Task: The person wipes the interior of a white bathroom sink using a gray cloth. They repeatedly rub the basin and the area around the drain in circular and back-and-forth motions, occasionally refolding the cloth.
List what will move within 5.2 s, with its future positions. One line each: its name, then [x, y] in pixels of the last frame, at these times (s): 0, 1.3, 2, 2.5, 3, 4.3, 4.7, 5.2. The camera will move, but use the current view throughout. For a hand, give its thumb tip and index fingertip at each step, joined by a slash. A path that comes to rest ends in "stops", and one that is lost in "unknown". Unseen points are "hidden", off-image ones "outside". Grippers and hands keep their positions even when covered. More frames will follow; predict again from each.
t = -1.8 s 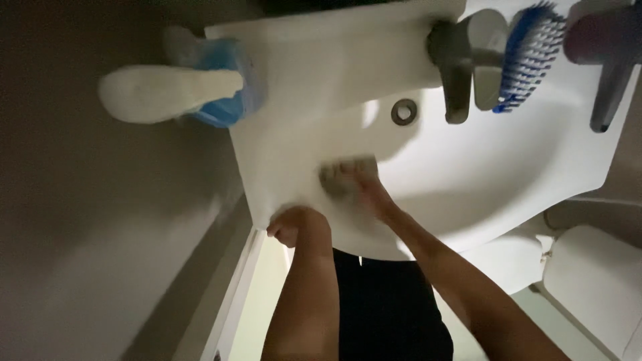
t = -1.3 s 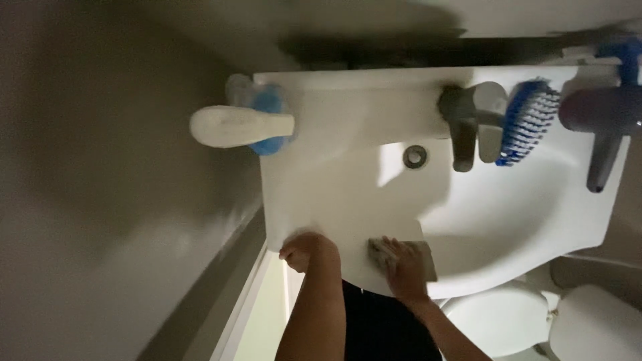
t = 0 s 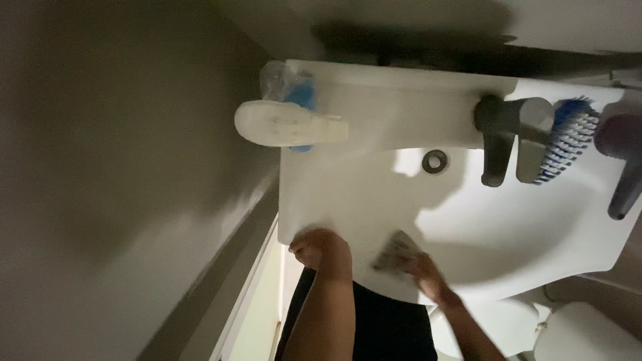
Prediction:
gray cloth: [398, 256] [474, 222] [523, 232] [526, 249] [531, 247] [449, 241] [474, 135] [466, 204]
left hand: [313, 249]/[316, 258] [301, 228]/[293, 231] [312, 226]/[293, 234] [326, 229]/[290, 228] [289, 259]/[291, 242] [364, 278]/[376, 270] [366, 280]/[382, 271] [364, 278]/[384, 270]
right hand: [414, 262]/[419, 267] [455, 219]/[460, 224] [510, 245]/[505, 233] [506, 261]/[493, 248] [501, 261]/[503, 239] [453, 232]/[437, 220] [443, 160]/[444, 149] [458, 221]/[452, 192]

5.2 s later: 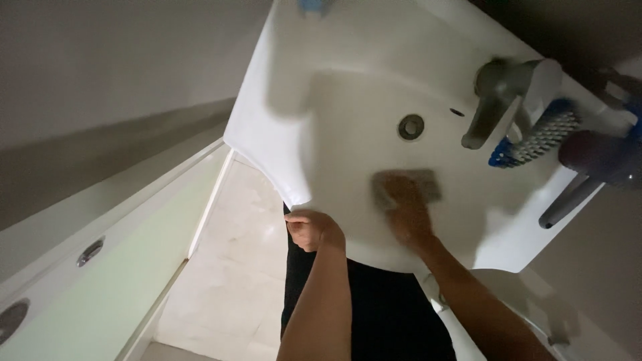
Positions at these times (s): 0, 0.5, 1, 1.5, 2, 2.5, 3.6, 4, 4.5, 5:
gray cloth: [406, 188] [339, 115] [375, 165] [431, 171] [445, 159] [363, 197] [366, 148] [440, 167] [397, 162] [355, 167]
right hand: [393, 201]/[399, 173] [329, 116]/[330, 110] [364, 183]/[361, 173] [405, 160]/[419, 148] [422, 173]/[427, 177] [357, 200]/[357, 188] [357, 171]/[353, 154] [398, 176]/[395, 157] [387, 175]/[389, 154] [346, 164]/[341, 149]

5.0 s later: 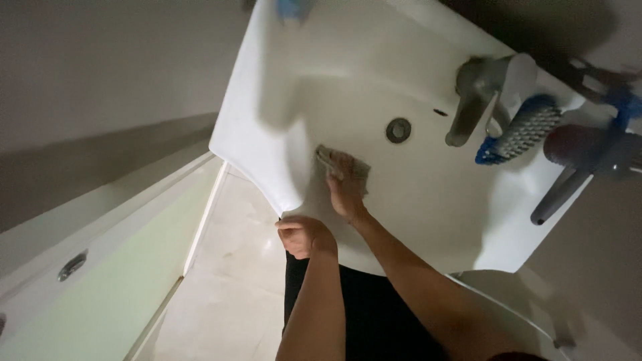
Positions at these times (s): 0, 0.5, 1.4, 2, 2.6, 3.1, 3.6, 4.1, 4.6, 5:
gray cloth: [343, 169] [416, 44] [262, 118] [417, 175] [445, 193] [430, 246] [391, 250] [281, 206] [426, 257] [352, 230]
left hand: [276, 222]/[286, 225] [278, 228]/[298, 227] [277, 223]/[287, 224] [273, 225]/[296, 227] [275, 223]/[288, 229] [272, 212]/[268, 211] [267, 213]/[266, 204] [216, 223]/[227, 207] [247, 198]/[253, 193] [274, 203]/[263, 201]
right hand: [333, 166]/[328, 152] [387, 65]/[390, 26] [243, 151]/[227, 127] [395, 188]/[399, 189] [412, 206]/[411, 193] [407, 270]/[414, 248] [359, 256]/[370, 234] [261, 234]/[260, 211] [393, 261]/[399, 245] [356, 243]/[357, 233]

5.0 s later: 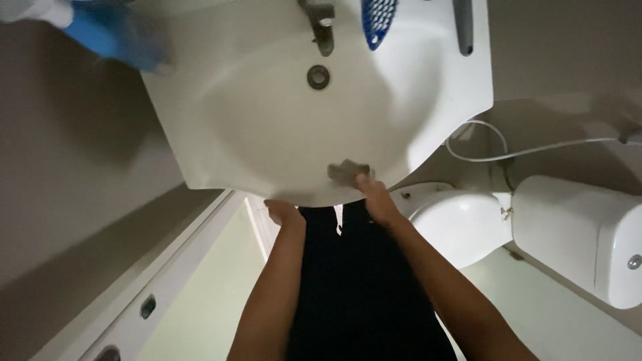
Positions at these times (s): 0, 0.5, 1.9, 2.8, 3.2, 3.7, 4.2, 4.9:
gray cloth: [349, 172] [508, 105] [336, 154] [324, 101] [332, 116] [293, 106] [289, 91] [234, 125]
left hand: [290, 200]/[283, 206] [253, 205]/[268, 200] [256, 218]/[267, 213] stops
right hand: [357, 180]/[358, 173] [506, 118]/[498, 115] [322, 174]/[316, 152] [303, 102]/[318, 91] [313, 136]/[318, 126] [281, 107]/[283, 107] [283, 107]/[289, 113] [226, 129]/[217, 125]

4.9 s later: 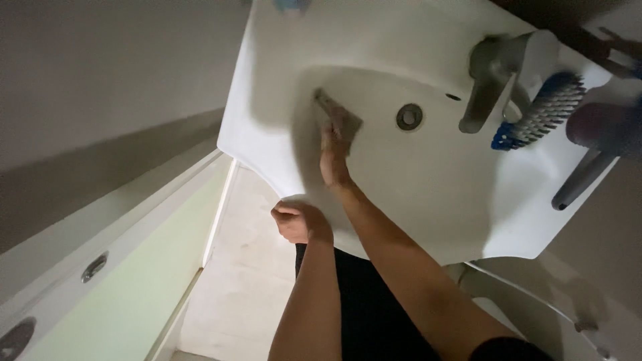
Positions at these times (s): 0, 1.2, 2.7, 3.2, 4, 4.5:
gray cloth: [338, 117] [357, 192] [276, 130] [385, 170] [264, 123] [383, 144]
right hand: [328, 116]/[317, 101] [336, 193]/[332, 181] [271, 164]/[268, 154] [371, 185]/[364, 175] [251, 154]/[242, 132] [408, 137]/[403, 137]

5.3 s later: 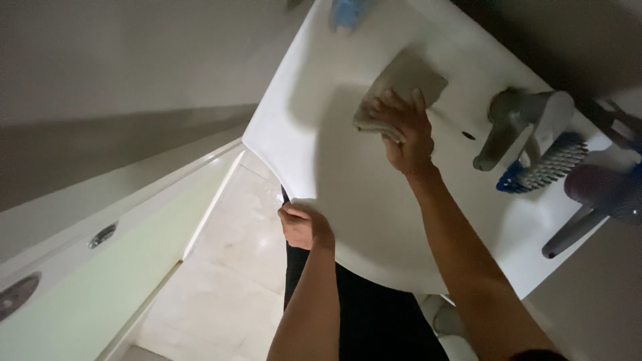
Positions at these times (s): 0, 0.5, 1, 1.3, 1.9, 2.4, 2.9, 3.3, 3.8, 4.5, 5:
gray cloth: [400, 94] [449, 154] [380, 162] [415, 208] [359, 238] [497, 281] [367, 256] [393, 222] [399, 212] [385, 160] [391, 217]
left hand: [284, 207]/[293, 207] [285, 209]/[294, 204] [275, 208]/[283, 209] [272, 208]/[285, 209] [273, 205]/[284, 211] [278, 206]/[288, 208] [274, 203]/[282, 205] [275, 198]/[275, 196] [274, 195]/[275, 194] [278, 193]/[272, 189] [270, 193]/[267, 184]
right hand: [384, 128]/[374, 106] [430, 170]/[431, 156] [371, 178]/[365, 162] [407, 227]/[397, 218] [335, 258]/[342, 230] [445, 292]/[462, 273] [331, 268]/[345, 245] [365, 205]/[373, 209] [386, 208]/[388, 200] [377, 153]/[379, 149] [383, 234]/[396, 218]

